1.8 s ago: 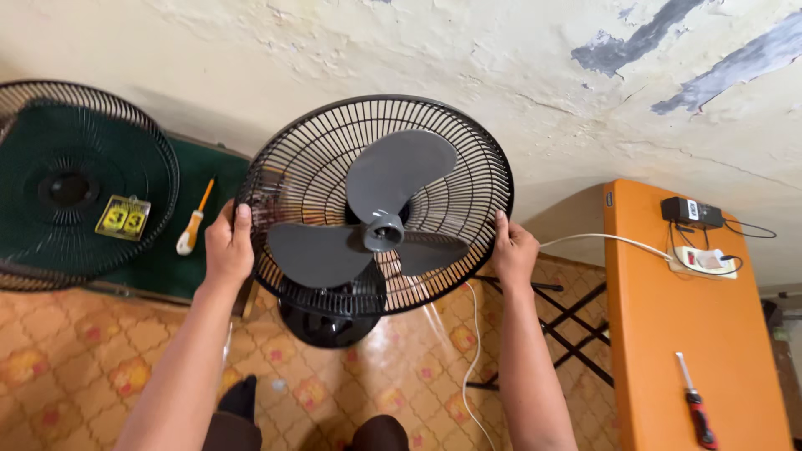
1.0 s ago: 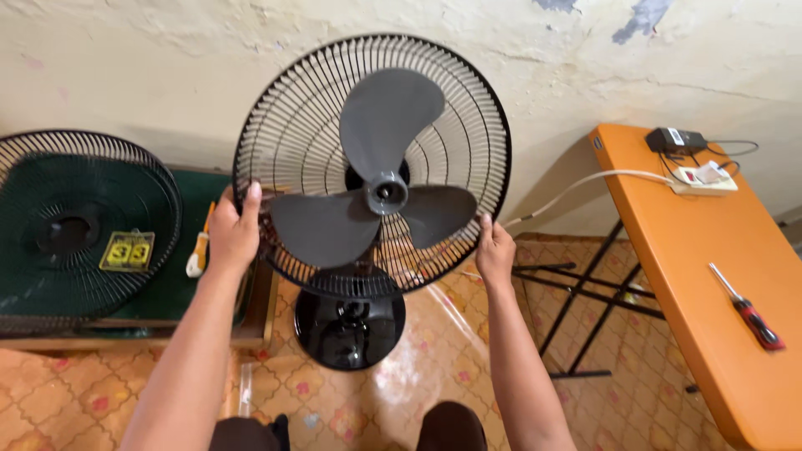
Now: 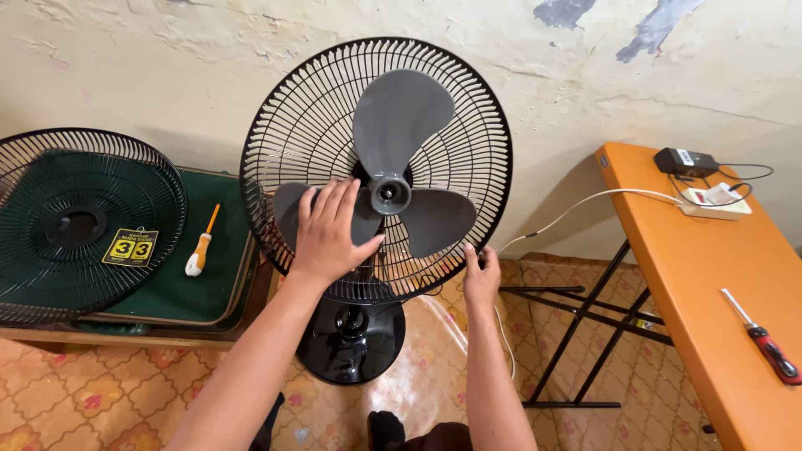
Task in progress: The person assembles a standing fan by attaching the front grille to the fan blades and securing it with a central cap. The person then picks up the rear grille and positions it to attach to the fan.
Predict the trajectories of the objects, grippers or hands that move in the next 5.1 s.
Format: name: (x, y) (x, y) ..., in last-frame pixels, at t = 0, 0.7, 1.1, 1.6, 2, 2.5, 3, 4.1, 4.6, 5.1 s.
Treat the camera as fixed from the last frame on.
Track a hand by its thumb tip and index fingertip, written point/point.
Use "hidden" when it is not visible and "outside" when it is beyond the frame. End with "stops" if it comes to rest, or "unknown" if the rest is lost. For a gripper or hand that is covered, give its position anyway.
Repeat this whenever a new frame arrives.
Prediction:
small black blade cap: (480, 257) hidden hidden hidden hidden (468, 292) (449, 292) (431, 260) (398, 208) (412, 201)
left hand: (379, 237)/(353, 181) (385, 195)/(370, 175) (365, 225)/(351, 198) (298, 255)/(261, 223) (305, 267)/(253, 238) (296, 267)/(289, 252) (297, 249)/(264, 219) (288, 244)/(251, 214) (384, 203)/(375, 183) (381, 193)/(374, 186)
right hand: (468, 245)/(471, 245) (465, 257)/(460, 254) (460, 268)/(456, 267) (454, 272)/(447, 271) (449, 276)/(443, 275) (454, 279)/(454, 275) (440, 296)/(448, 286) (419, 263)/(438, 247) (392, 216)/(404, 195) (404, 211)/(417, 190)

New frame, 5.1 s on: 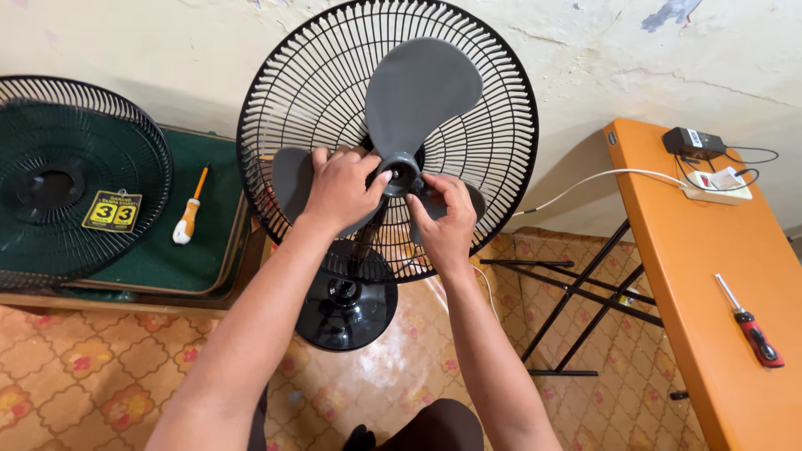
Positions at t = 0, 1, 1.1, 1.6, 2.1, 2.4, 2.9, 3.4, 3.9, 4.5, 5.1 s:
black standing fan with grille: (385, 175) (393, 188) (391, 186) (389, 190) stops
small black blade cap: (420, 188) (411, 188) (410, 186) (407, 191) (403, 184) stops
left hand: (385, 176)/(377, 168) (394, 190)/(392, 170) (389, 194)/(390, 172) (386, 187)/(389, 175) (380, 186)/(381, 176) (379, 185)/(378, 174) (390, 178)/(384, 167) (383, 179)/(382, 173) (381, 182)/(376, 181) (380, 185)/(383, 183) (378, 183)/(378, 187)
right hand: (411, 198)/(426, 177) (400, 198)/(418, 179) (402, 196)/(421, 178) (397, 195)/(415, 178) (392, 189)/(413, 182) (392, 191)/(409, 179) (390, 192)/(410, 180) (388, 190)/(409, 186) (393, 200)/(408, 181) (390, 198)/(406, 184) (391, 193)/(411, 191)

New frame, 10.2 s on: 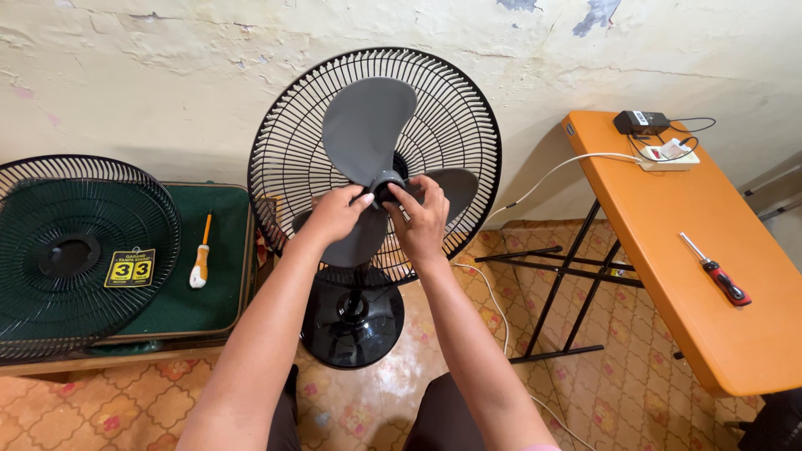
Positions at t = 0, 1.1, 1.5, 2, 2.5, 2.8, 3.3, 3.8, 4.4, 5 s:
left hand: (370, 198)/(367, 197) (332, 219)/(334, 229) (365, 205)/(356, 198) (374, 191)/(366, 182) (376, 193)/(366, 184) (375, 195)/(367, 188) (362, 206)/(366, 187) (358, 205)/(364, 192) stops
right hand: (386, 205)/(392, 186) (382, 198)/(397, 189) (379, 197)/(396, 191) (382, 188)/(401, 194) (384, 187)/(405, 187) (385, 197)/(397, 183) (384, 188)/(404, 197) (383, 201)/(397, 184) (382, 195)/(405, 196) (390, 206)/(395, 188)

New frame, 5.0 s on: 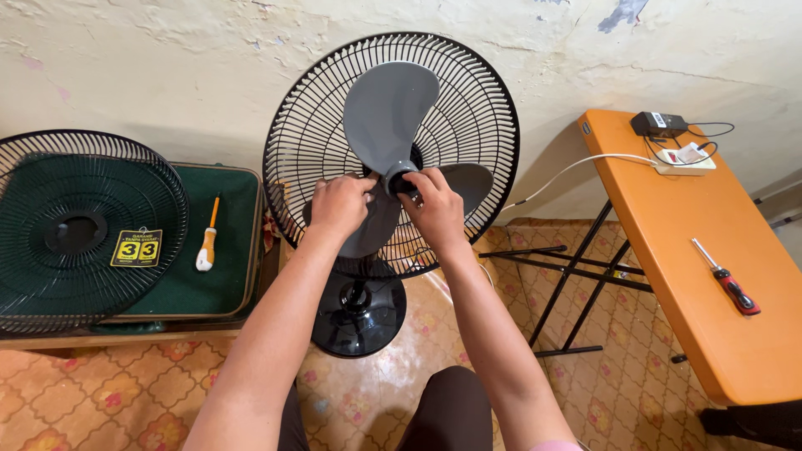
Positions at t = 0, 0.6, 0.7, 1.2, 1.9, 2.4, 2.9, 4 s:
left hand: (368, 195)/(374, 186) (368, 195)/(373, 184) (368, 196)/(373, 184) (368, 197)/(373, 184) (367, 195)/(371, 182) (373, 197)/(372, 181) (379, 184)/(376, 175) (390, 177)/(371, 178)
right hand: (401, 197)/(407, 178) (393, 189)/(411, 175) (394, 190)/(409, 166) (395, 189)/(407, 175) (395, 189)/(403, 174) (391, 180)/(413, 184) (401, 168)/(413, 189) (396, 186)/(408, 172)

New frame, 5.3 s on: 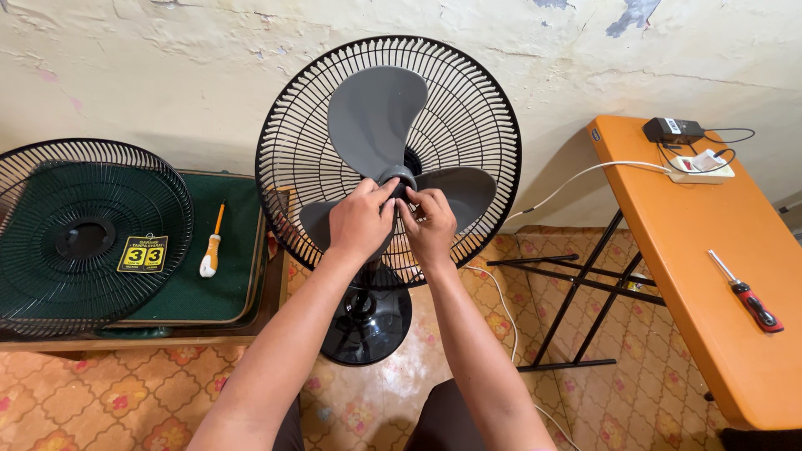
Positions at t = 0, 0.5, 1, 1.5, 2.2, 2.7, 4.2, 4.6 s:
left hand: (392, 201)/(396, 181) (388, 194)/(397, 182) (387, 194)/(387, 182) (387, 195)/(390, 180) (389, 196)/(390, 182) (387, 192)/(392, 181) (375, 199)/(390, 183) (369, 197)/(392, 182)

